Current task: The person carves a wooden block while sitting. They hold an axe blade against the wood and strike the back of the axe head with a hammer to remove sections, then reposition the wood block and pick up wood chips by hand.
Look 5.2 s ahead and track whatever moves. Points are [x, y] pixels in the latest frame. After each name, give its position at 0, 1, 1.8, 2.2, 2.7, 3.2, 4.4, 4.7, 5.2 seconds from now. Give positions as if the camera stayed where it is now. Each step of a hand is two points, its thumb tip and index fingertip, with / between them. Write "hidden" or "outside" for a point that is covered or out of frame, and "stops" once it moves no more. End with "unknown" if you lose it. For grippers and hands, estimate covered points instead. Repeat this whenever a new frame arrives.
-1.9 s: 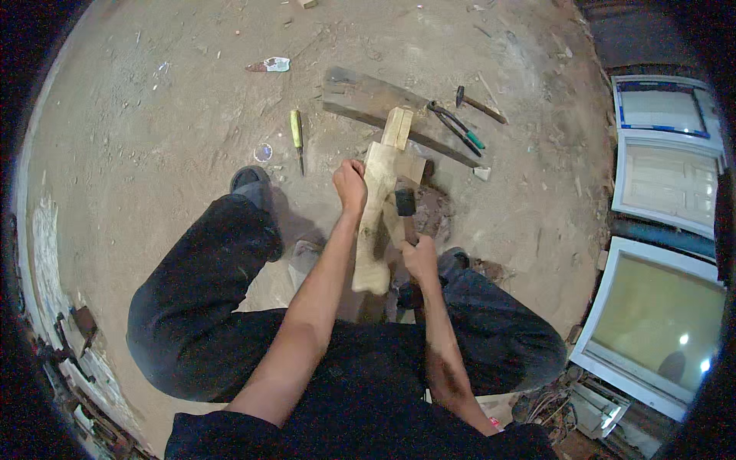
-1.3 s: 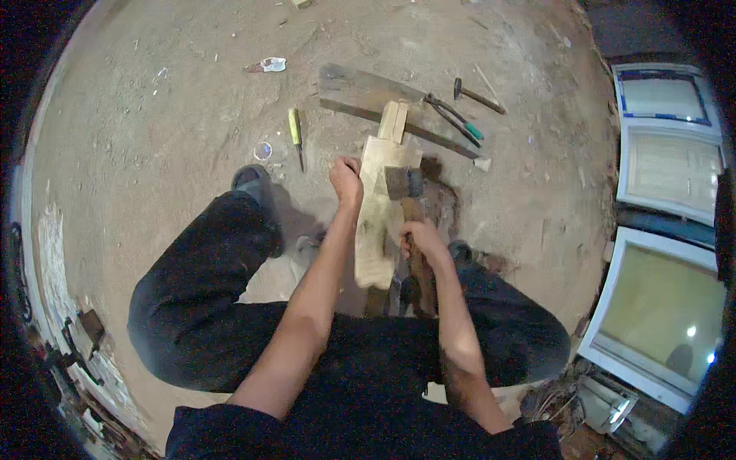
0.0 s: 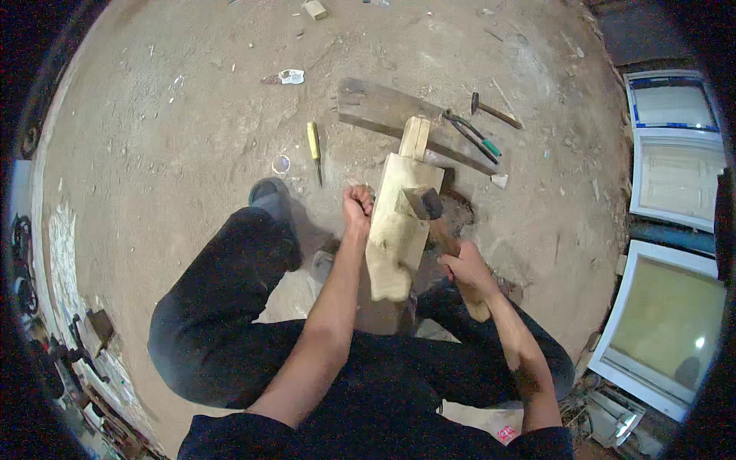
axe with wooden handle: [440, 230] [462, 213] [451, 237] [463, 231] [445, 234] [442, 232] [445, 226] [444, 230] [421, 237]
left hand: [354, 186]/[360, 195] [384, 186]/[401, 189] [383, 183]/[406, 193] [385, 185]/[407, 196] [383, 186]/[400, 192] [331, 149]/[340, 148] [380, 162]/[385, 154] [386, 166]/[390, 156] [374, 158]/[379, 150]
right hand: [441, 257]/[447, 261] [452, 239]/[457, 245] [444, 253]/[450, 253] [447, 254]/[449, 257] [439, 258]/[443, 264] [436, 259]/[440, 264] [440, 253]/[441, 255] [433, 255]/[435, 259] [411, 270]/[428, 249]

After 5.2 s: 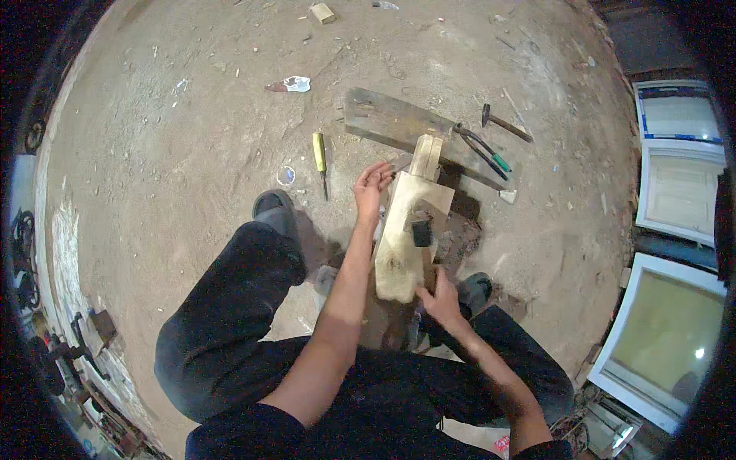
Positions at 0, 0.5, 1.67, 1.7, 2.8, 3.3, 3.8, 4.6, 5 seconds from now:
axe with wooden handle: [424, 253] [400, 251] [392, 255] [391, 257] [393, 232] [399, 225] [393, 250] [398, 261] [395, 251]
left hand: [377, 171]/[383, 163] [356, 164]/[358, 156] [354, 157]/[357, 149] [351, 156]/[354, 148] [292, 54]/[294, 50] [287, 26]/[287, 20] [321, 3]/outside outside outside
right hand: [414, 287]/[431, 265] [387, 289]/[416, 267] [384, 211]/[396, 187] [384, 211]/[395, 187] [394, 219]/[397, 196] [398, 226]/[403, 204] [396, 240]/[402, 226] [403, 251]/[415, 241] [398, 247]/[404, 229]

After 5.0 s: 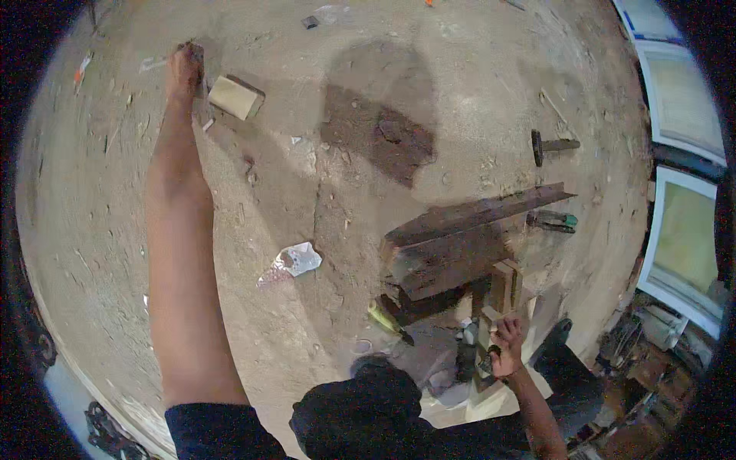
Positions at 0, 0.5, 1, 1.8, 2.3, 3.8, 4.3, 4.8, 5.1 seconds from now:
axe with wooden handle: [492, 359] [492, 356] [483, 356] [496, 375] [484, 364] [501, 342] [561, 373] [571, 371] [541, 373]
thin metal nail: hidden hidden [354, 104] [525, 209] [572, 269] [498, 344] [520, 342] [545, 388] [557, 414]
left hand: [198, 52]/[199, 48] [204, 56]/[200, 49] [362, 113]/[344, 105] [533, 220]/[529, 199] [573, 288]/[567, 259] [499, 347]/[502, 333] [522, 345]/[526, 330] [542, 393]/[549, 382] [554, 422]/[559, 410]
right hand: [492, 351]/[492, 332] [489, 351]/[489, 332] [485, 347]/[483, 329] [484, 346]/[485, 330] [475, 347]/[481, 330] [503, 357]/[512, 337] [564, 379]/[563, 369] [570, 380]/[575, 367] [543, 381]/[548, 366]

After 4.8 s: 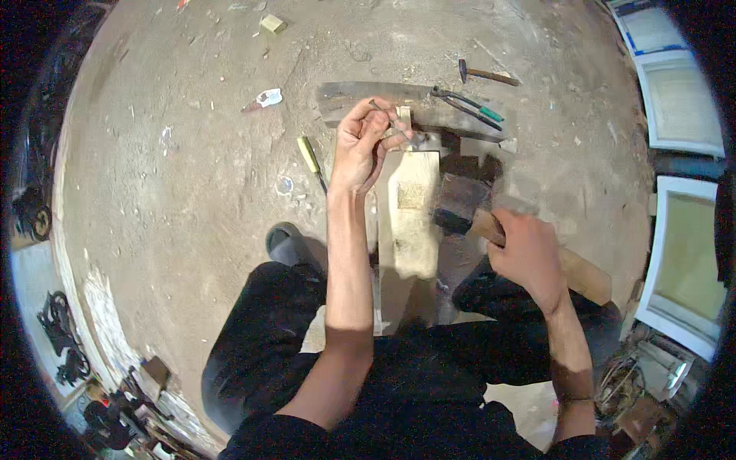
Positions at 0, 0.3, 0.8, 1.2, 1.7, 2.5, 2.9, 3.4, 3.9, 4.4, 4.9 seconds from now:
axe with wooden handle: [492, 228] [457, 246] [451, 260] [451, 256] [451, 245] [470, 237] [460, 244] [510, 242] [521, 184] [507, 192] [499, 150]
thin metal nail: [390, 121] [396, 126] [398, 126] hidden hidden hidden hidden [440, 159] [411, 167] [415, 166] [420, 170]
left hand: [380, 114]/[388, 104] [379, 113]/[388, 106] [374, 107]/[388, 102] [363, 116]/[364, 122] [400, 182]/[388, 188] [402, 158]/[385, 170] [376, 136]/[362, 156] [440, 159]/[447, 155] [412, 169]/[414, 164] [416, 169]/[416, 162] [423, 176]/[422, 166]
right hand: [494, 245]/[499, 224] [463, 263]/[468, 238] [456, 277]/[458, 253] [457, 273]/[458, 249] [455, 263]/[457, 237] [475, 256]/[479, 233] [467, 261]/[471, 240] [523, 257]/[518, 231] [518, 201]/[521, 203] [507, 211]/[504, 202] [493, 206]/[493, 172]

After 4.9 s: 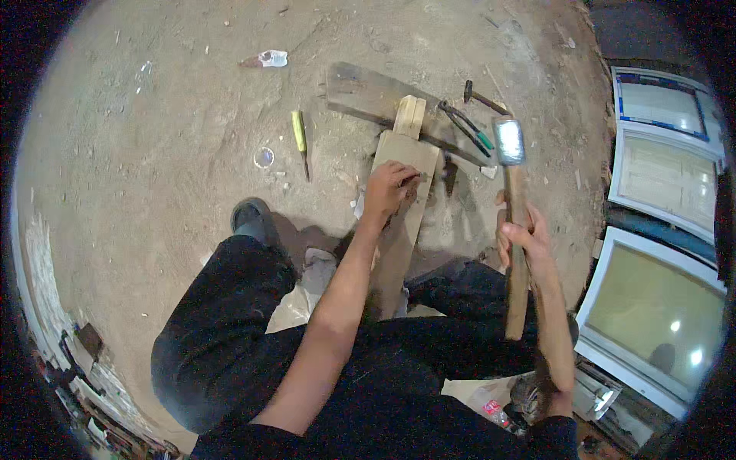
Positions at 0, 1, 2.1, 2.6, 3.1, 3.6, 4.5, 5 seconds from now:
axe with wooden handle: [514, 186] [434, 182] [493, 203] [470, 200] [460, 195] [459, 199] [441, 199] [433, 202]
thin metal nail: [415, 176] [416, 173] [412, 170] [410, 174] [407, 163] [407, 167] [417, 170] [407, 171]
left hand: [416, 183]/[418, 173] [417, 177]/[416, 170] [412, 170]/[410, 161] [412, 174]/[407, 166] [412, 167]/[410, 164] [407, 170]/[407, 166] [416, 173]/[416, 166] [409, 174]/[412, 167]
right hand: [499, 234]/[500, 202] [423, 205]/[442, 191] [455, 226]/[458, 216] [445, 229]/[450, 219] [435, 217]/[433, 228] [437, 215]/[439, 217] [422, 219]/[430, 211] [422, 224]/[435, 212]

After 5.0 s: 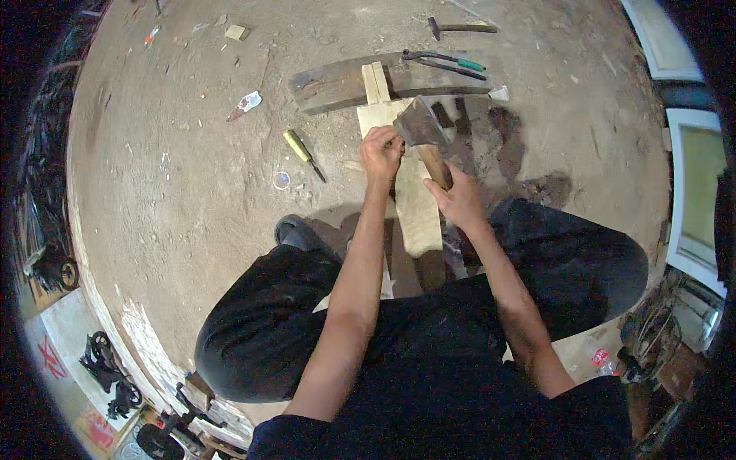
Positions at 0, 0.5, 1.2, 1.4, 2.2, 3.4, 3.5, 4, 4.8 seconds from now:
axe with wooden handle: [430, 152] [431, 141] [440, 145] [437, 145] [442, 143] [445, 134] [442, 137] [426, 146] [426, 147]
right hand: [426, 179]/[441, 160] [427, 169]/[442, 154] [435, 168]/[439, 156] [438, 171]/[443, 166] [438, 165]/[448, 165] [434, 161]/[442, 155] [433, 161]/[441, 157] [432, 171]/[445, 167] [423, 165]/[434, 161]

